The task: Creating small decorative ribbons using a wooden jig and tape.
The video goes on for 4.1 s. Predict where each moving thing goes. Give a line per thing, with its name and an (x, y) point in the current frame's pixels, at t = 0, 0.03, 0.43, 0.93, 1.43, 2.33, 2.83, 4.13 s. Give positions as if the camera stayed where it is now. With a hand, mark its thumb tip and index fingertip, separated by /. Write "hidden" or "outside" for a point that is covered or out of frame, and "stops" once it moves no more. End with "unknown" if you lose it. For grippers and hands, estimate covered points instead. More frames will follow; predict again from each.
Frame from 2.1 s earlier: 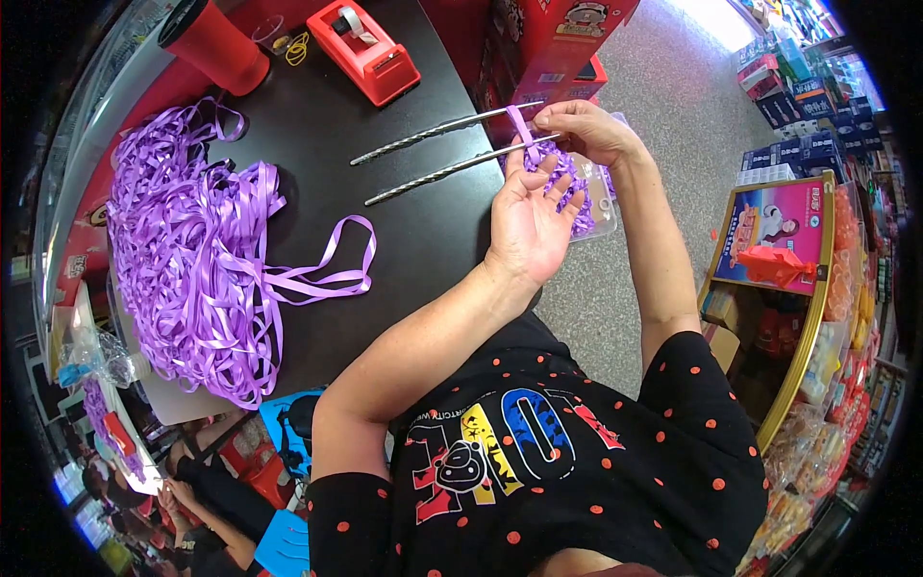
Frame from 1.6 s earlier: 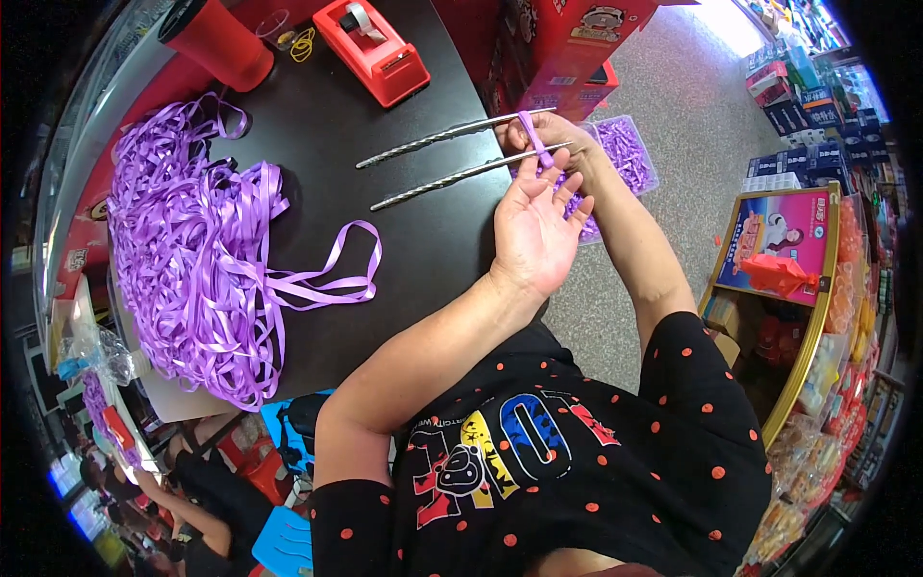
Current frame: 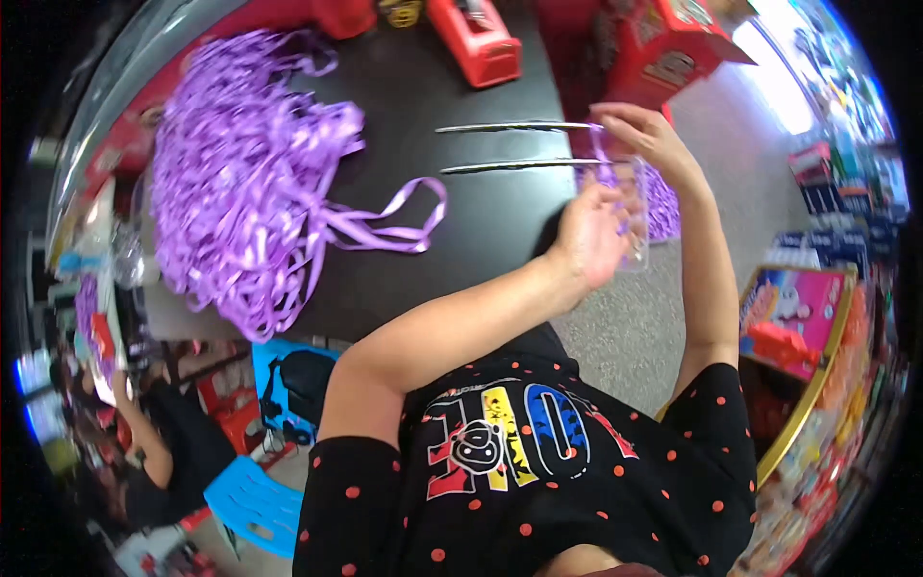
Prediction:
purple satin ribbon strip: (404, 221) (404, 221) (404, 221) (454, 246) (428, 242) (559, 397) (693, 302) (578, 141)
left hand: (600, 181)/(600, 153) (607, 188)/(610, 163) (548, 273)/(574, 224) (504, 323)/(507, 287) (458, 339)/(465, 321) (540, 414)/(555, 370) (700, 292)/(679, 317) (584, 114)/(591, 106)
right hand: (608, 120)/(596, 108) (604, 123)/(593, 115) (596, 131)/(597, 133) (655, 145)/(663, 143) (339, 210)/(339, 197) (609, 426)/(606, 407) (708, 310)/(687, 288) (583, 149)/(583, 144)

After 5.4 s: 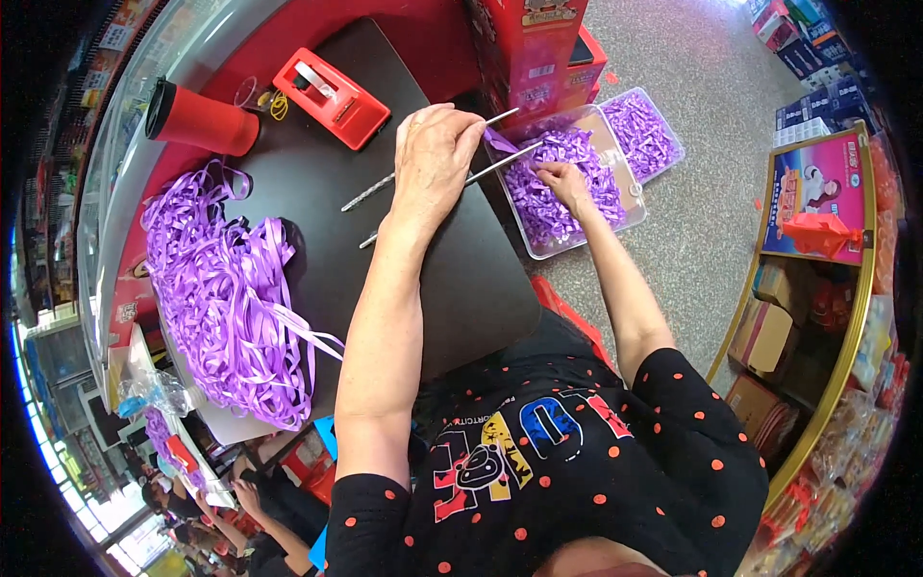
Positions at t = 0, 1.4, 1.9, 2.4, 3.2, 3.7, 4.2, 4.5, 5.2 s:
purple satin ribbon strip: (508, 150) (514, 192) (536, 227) (564, 238) (469, 58) (518, 125) (521, 152) (534, 193) (497, 109)
left hand: (482, 128)/(475, 122) (483, 126)/(477, 121) (486, 116)/(481, 114) (493, 112)/(491, 112) (492, 123)/(494, 117) (479, 130)/(490, 109) (474, 134)/(486, 114) (473, 134)/(486, 116) (419, 103)/(426, 72)
right hand: (537, 174)/(537, 167) (542, 237)/(536, 230) (576, 333)/(580, 328) (618, 355)/(620, 343) outside (469, 24)/(451, 39) (581, 230)/(570, 207) (605, 275)/(595, 237) (506, 23)/(479, 17)

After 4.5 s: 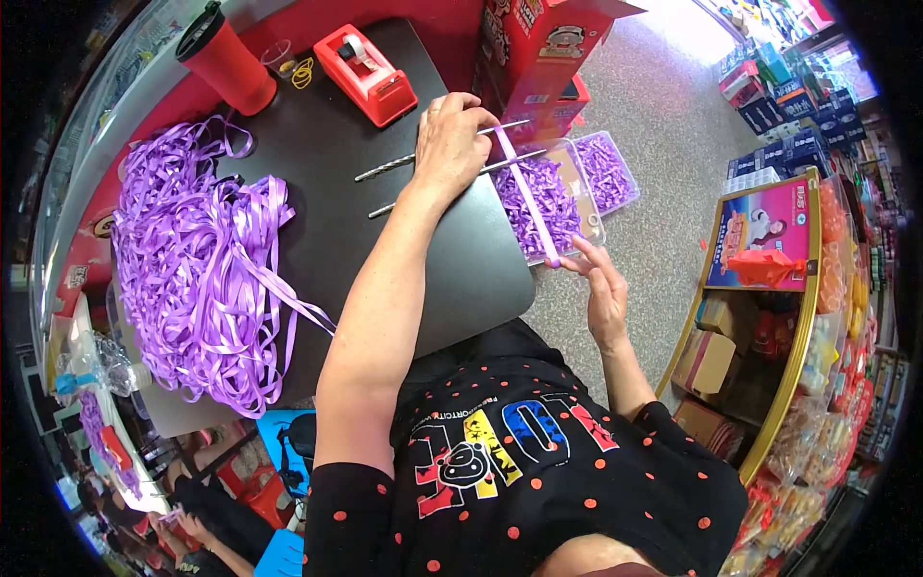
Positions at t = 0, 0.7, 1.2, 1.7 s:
purple satin ribbon strip: (526, 195) (500, 121) (508, 149) (510, 145)
left hand: (479, 138)/(491, 125) (447, 98)/(457, 74) (492, 85)/(521, 86) (542, 157)/(547, 186)
right hand: (585, 269)/(575, 238) (529, 50)/(500, 40) (552, 169)/(523, 167) (563, 139)/(539, 149)

